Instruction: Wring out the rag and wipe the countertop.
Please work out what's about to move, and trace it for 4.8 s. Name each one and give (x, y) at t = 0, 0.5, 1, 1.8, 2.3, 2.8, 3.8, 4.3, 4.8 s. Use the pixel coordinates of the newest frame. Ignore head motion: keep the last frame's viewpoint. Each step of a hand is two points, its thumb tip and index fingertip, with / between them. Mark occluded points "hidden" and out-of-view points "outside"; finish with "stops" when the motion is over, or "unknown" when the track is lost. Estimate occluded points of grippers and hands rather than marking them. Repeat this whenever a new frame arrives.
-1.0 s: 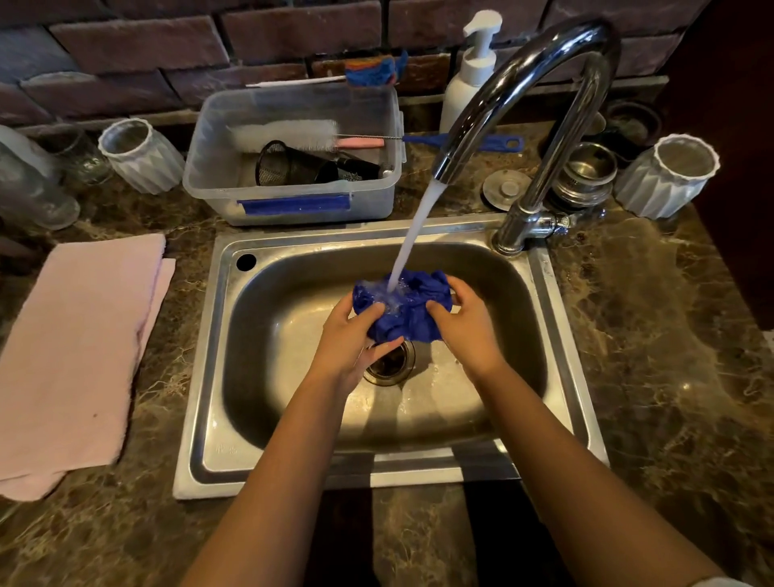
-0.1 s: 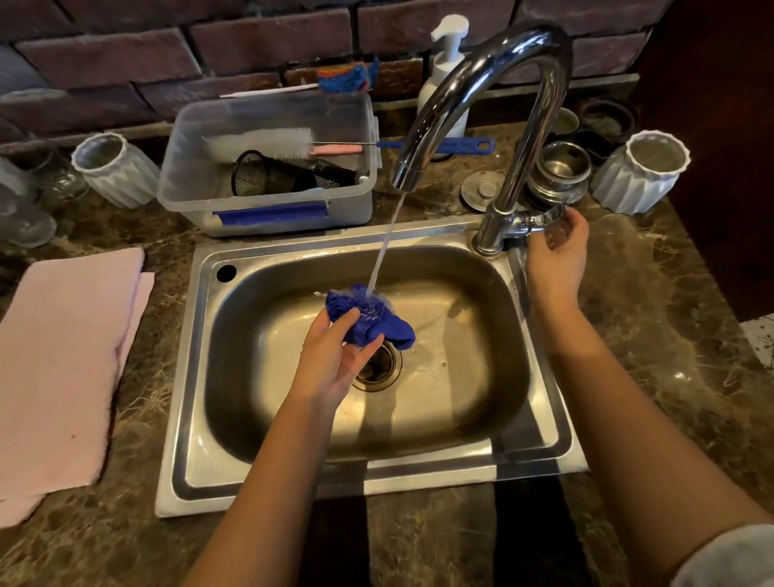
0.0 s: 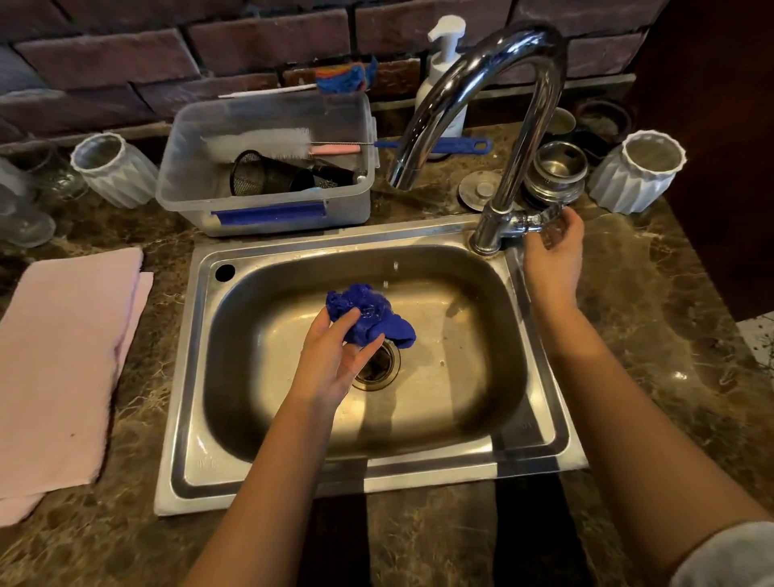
blue rag: (370, 317) (376, 335) (392, 363) (384, 335) (392, 348) (384, 355) (398, 345) (402, 368) (362, 320)
left hand: (359, 311)/(355, 292) (366, 341)/(365, 313) (391, 376)/(391, 377) (364, 295)/(423, 328) (417, 361)/(429, 361) (415, 365)/(403, 376) (391, 367)/(383, 345) (391, 347)/(410, 327) (377, 340)/(365, 346)
right hand: (526, 232)/(561, 206) (411, 327)/(396, 336) (375, 336)/(386, 326) (373, 299)/(371, 282) (384, 316)/(379, 300) (391, 334)/(387, 279) (407, 354)/(403, 330) (385, 397)/(399, 395) (399, 362)/(409, 279)

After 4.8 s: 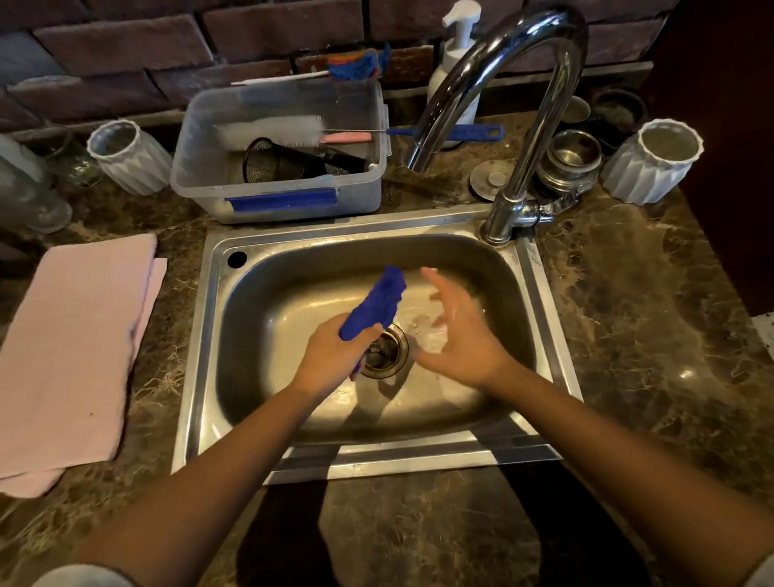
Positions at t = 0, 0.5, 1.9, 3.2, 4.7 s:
blue rag: (373, 306) (402, 374) (408, 341) (413, 367) (547, 369)
left hand: (388, 326)/(376, 332) (430, 382)/(431, 405) (416, 313)/(404, 304) (398, 364)/(408, 375) (439, 405)/(426, 389)
right hand: (409, 348)/(421, 266) (401, 327)/(404, 319) (386, 385)/(406, 384) (436, 359)/(456, 312) (562, 368)/(556, 349)

